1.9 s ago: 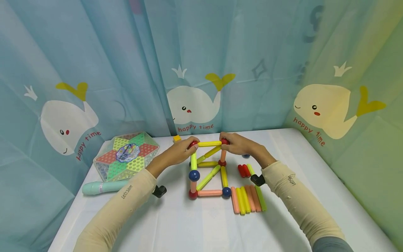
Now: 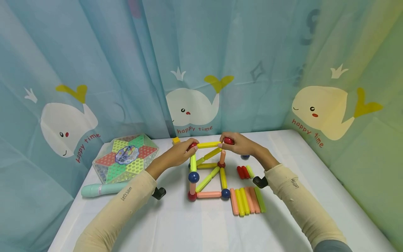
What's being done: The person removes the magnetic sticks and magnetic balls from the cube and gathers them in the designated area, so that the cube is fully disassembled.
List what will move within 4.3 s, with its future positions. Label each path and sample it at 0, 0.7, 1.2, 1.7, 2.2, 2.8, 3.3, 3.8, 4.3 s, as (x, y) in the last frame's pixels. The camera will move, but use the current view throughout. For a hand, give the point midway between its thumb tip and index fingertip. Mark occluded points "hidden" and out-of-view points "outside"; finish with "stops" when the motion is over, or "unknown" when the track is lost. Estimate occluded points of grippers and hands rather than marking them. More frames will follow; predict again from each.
red magnetic ball: (229, 141) (254, 144) (256, 152) stops
long pink magnetic stick: (223, 156) (223, 156) (223, 156) (223, 156) (223, 156) (223, 156) (223, 156) (224, 155) (234, 156)
right hand: (228, 145) (257, 148) (261, 154) (261, 155) (263, 155) (243, 157) (228, 164) (229, 163) (238, 163)

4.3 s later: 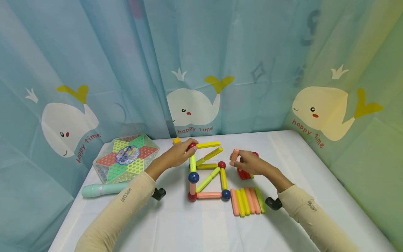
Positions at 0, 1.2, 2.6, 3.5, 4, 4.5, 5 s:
long pink magnetic stick: (234, 156) (268, 194) (266, 201) stops
long yellow magnetic stick: (209, 144) (209, 144) (209, 144) (206, 144) (207, 143) (235, 146) (272, 178)
right hand: (238, 163) (273, 193) (247, 156) (206, 148) (207, 146) (236, 147) (269, 173)

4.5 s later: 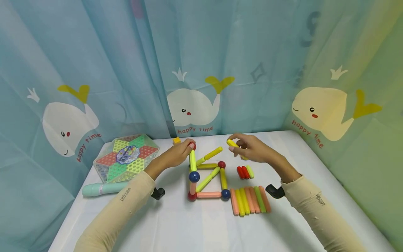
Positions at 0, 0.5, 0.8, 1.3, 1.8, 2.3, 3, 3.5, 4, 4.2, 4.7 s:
long yellow magnetic stick: (235, 146) (272, 177) (277, 189) (278, 192) (271, 197) stops
long yellow magnetic stick: (213, 153) (213, 153) (213, 153) (213, 153) (213, 153) (213, 153) (214, 153) (212, 152) (225, 149) (240, 151) (275, 182)
right hand: (236, 147) (269, 173) (276, 185) (276, 187) (272, 188) (270, 174) (219, 156) (214, 157) (226, 155) (243, 154) (278, 180)

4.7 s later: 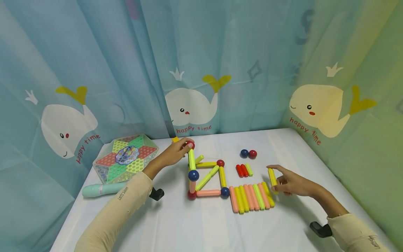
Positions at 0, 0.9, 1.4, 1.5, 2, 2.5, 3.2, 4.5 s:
long yellow magnetic stick: (273, 179) (273, 193) stops
short lime magnetic stick: (200, 160) (200, 160) (200, 160) (200, 160) (199, 158) (199, 158) (200, 158) (259, 169)
right hand: (277, 177) (282, 185) (236, 158) (225, 155) (204, 160) (202, 162) (205, 164) (267, 171)

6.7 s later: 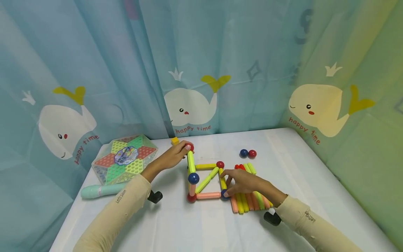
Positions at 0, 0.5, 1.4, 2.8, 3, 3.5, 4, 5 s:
blue magnetic ball: (193, 178) (189, 180) (203, 180) stops
magnetic stick-and-ball cube frame: (207, 179) (196, 178) (186, 186) stops
left hand: (199, 148) (186, 151) (178, 184) (186, 185) stops
right hand: (230, 187) (224, 179) (213, 165) (200, 184) (199, 184) (199, 182) (206, 186) (206, 183)

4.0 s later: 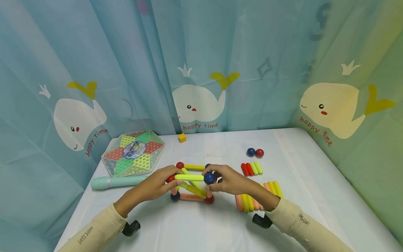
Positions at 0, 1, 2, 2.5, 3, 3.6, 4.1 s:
blue magnetic ball: (210, 178) (210, 176) (270, 150) (269, 151) stops
right hand: (211, 183) (211, 181) (275, 152) (275, 154) (276, 155) (267, 153) (222, 188)

